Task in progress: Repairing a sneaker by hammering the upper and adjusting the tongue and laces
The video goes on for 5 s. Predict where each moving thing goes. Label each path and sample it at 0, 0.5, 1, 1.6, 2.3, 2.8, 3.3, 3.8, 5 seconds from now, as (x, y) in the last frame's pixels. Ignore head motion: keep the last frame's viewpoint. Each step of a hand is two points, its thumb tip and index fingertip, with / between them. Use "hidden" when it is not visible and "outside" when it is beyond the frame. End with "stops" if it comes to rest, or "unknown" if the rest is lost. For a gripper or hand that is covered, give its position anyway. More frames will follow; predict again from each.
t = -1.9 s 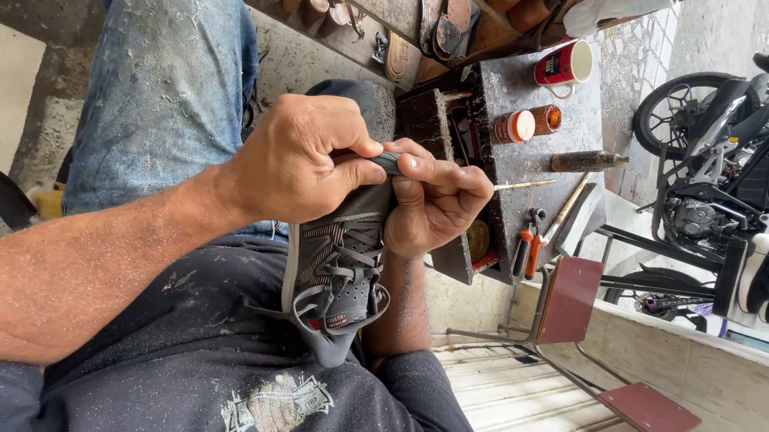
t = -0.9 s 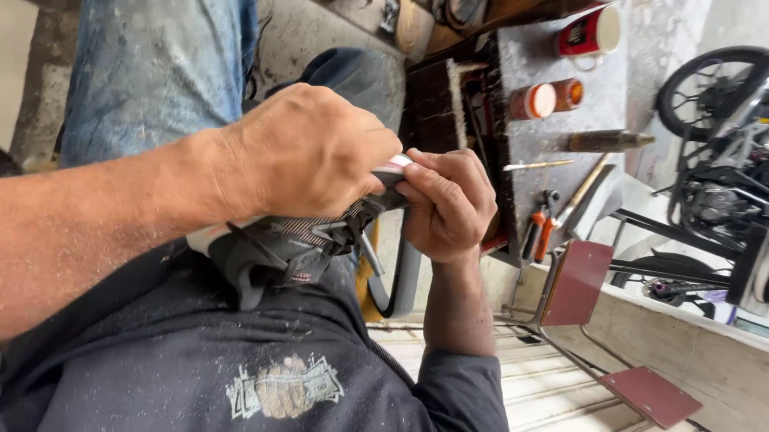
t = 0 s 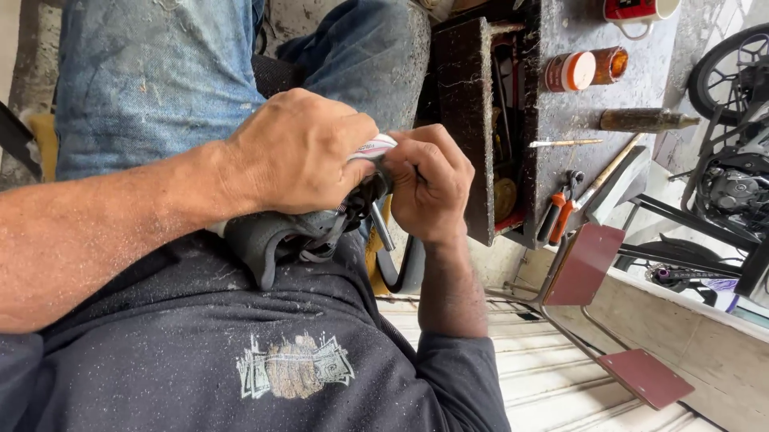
gray sneaker with white sole: (306, 223) (333, 46) (329, 56) (334, 86) (331, 167) (334, 160) (334, 160) (333, 160) (359, 14)
left hand: (372, 165)/(345, 150) outside (303, 24)/(330, 32) (302, 44)/(344, 39) (365, 131)/(373, 128) (356, 126)/(365, 130) (355, 124)/(363, 132) (354, 131)/(366, 132) (324, 44)/outside
right hand: (393, 151)/(391, 155) (409, 110)/(441, 70) (340, 135)/(374, 86) (319, 187)/(342, 137) (386, 105)/(393, 78) (383, 104)/(383, 77) (382, 103)/(381, 77) (382, 108)/(383, 78) (356, 136)/(418, 135)

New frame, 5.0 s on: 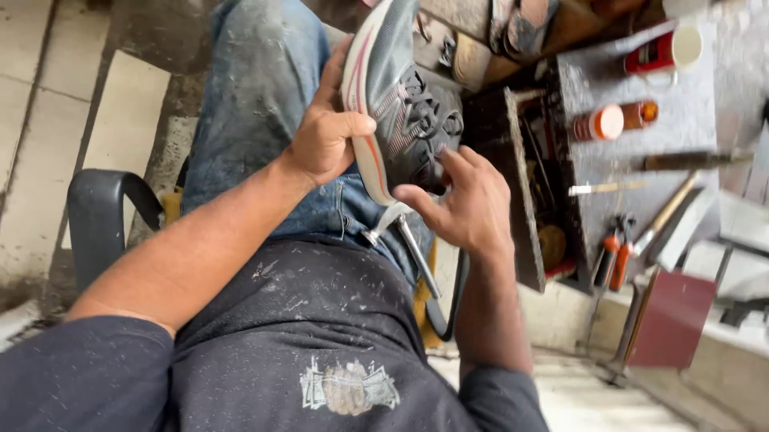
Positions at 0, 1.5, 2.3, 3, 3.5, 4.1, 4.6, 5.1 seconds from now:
gray sneaker with white sole: (394, 102) (386, 168) (400, 160) (409, 195) (398, 212) (393, 210) (393, 198) (398, 192)
left hand: (369, 125)/(355, 38) (404, 85)/(422, 89) (409, 134)/(396, 94) (423, 166)/(420, 140) (450, 159)/(417, 160) (444, 154)/(428, 152) (435, 152)/(417, 141) (422, 144)/(415, 129)
right hand: (394, 191)/(447, 187) (442, 202)/(391, 163) (411, 238)/(423, 231) (451, 158)/(495, 130) (448, 165)/(486, 155) (447, 152)/(468, 164) (443, 144)/(488, 111) (450, 139)/(459, 120)

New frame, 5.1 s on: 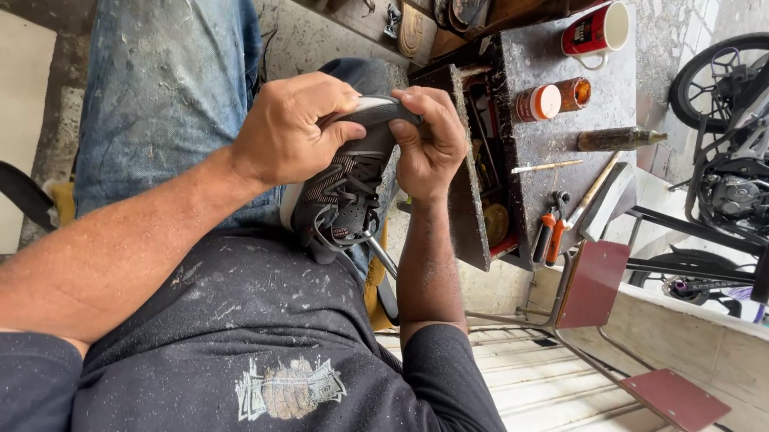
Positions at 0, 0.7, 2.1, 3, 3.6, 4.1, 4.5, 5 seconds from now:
gray sneaker with white sole: (342, 180) (312, 132) (329, 116) (306, 119) (307, 117) (329, 124) (318, 109) (313, 99)
left hand: (366, 126)/(358, 110) (293, 61)/(285, 22) unknown
right hand: (396, 121)/(405, 100) (357, 205)/(342, 93) (354, 126)/(343, 101) (331, 101)/(328, 94) (323, 114)/(327, 89) (348, 150)/(326, 86) (312, 111)/(343, 67) (319, 78)/(331, 68)

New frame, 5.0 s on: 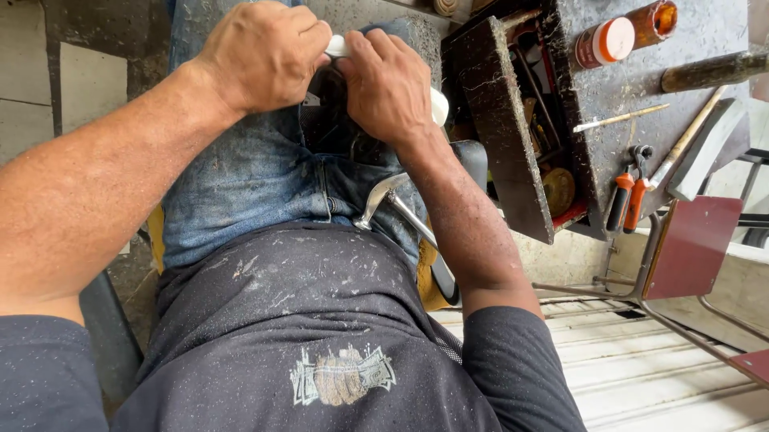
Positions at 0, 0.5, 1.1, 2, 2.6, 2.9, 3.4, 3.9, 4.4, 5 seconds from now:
gray sneaker with white sole: (336, 84) (366, 76) (337, 53) (316, 33) (298, 116) (295, 109) (295, 109) (315, 129) (322, 120) (325, 76)
left hand: (327, 56)/(306, 56) (323, 95)/outside (305, 10)/(347, 22) outside/(302, 11) (253, 34)/(286, 30) (251, 26)/(281, 22) (255, 16)/(284, 16) (266, 35)/(297, 41) (302, 68)/(311, 61) (296, 49)/(317, 40)
right hand: (338, 61)/(350, 48) (413, 29)/(394, 31) (379, 160)/(374, 144) (287, 94)/(305, 98) (290, 152)/(307, 151) (275, 158)/(292, 157) (286, 171)/(301, 169) (327, 190)/(339, 188) (327, 164)/(345, 175) (324, 136)/(329, 131)

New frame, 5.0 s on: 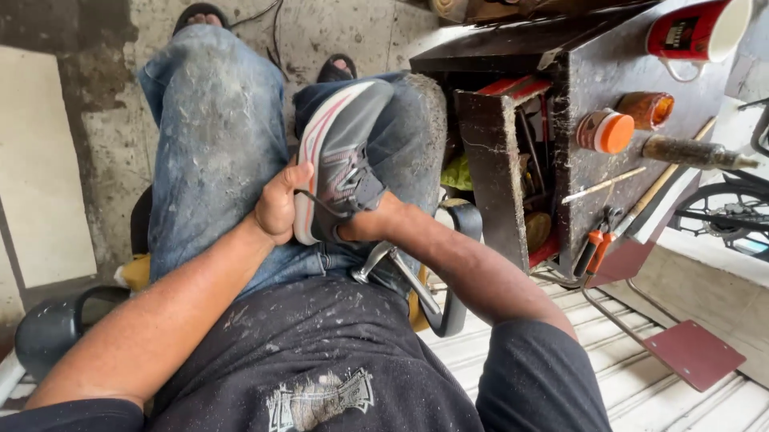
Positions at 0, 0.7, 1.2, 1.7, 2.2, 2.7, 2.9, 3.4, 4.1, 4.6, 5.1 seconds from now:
gray sneaker with white sole: (339, 162) (365, 153) (352, 161) (343, 161) (348, 172) (335, 175) (337, 201) (63, 126) (139, 149) (231, 156) (240, 154)
steel hammer: (406, 276) (406, 276) (421, 272) (554, 222) (546, 191) (537, 236) stops
white crumpled shoe stuffing: hidden hidden hidden hidden hidden outside outside outside (296, 236) (278, 280) hidden
left hand: (319, 166)/(337, 144) (349, 165)/(351, 154) (334, 171)/(351, 151) (326, 172)/(343, 153) (335, 176)/(351, 164) (306, 180)/(341, 171) (317, 220)/(334, 179) (52, 181)/(90, 139) (155, 205)/(138, 157) (219, 200)/(220, 157) (230, 189)/(234, 147)
right hand: (333, 208)/(336, 199) (338, 209)/(352, 213) (428, 294)/(429, 284) (550, 248)/(549, 227) (545, 206)/(546, 206) (473, 233)/(494, 205) (382, 247)/(415, 176) outside (349, 260)/(319, 196) (279, 310)/(281, 232) (286, 189)/(302, 124)

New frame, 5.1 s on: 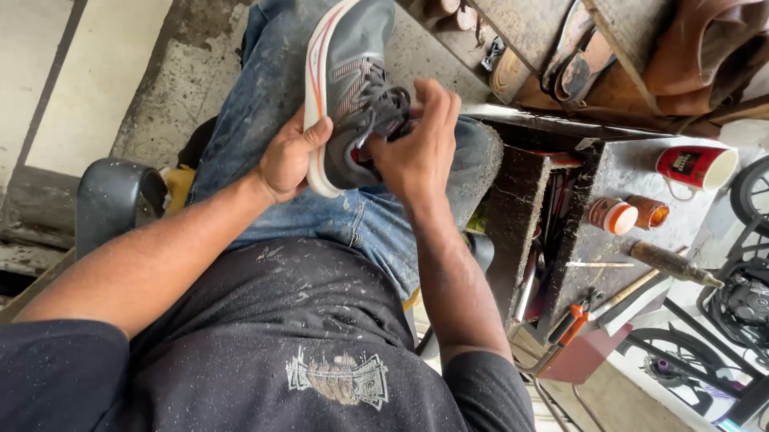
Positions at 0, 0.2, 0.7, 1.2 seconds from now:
gray sneaker with white sole: (352, 96) (347, 83) (344, 94) (389, 150)
left hand: (329, 120)/(342, 93) (326, 114)/(339, 87) (317, 108)/(352, 98) (330, 139)/(362, 165)
right hand: (373, 139)/(416, 90) (373, 102)/(393, 67) (361, 112)/(387, 54) (440, 156)/(430, 71)

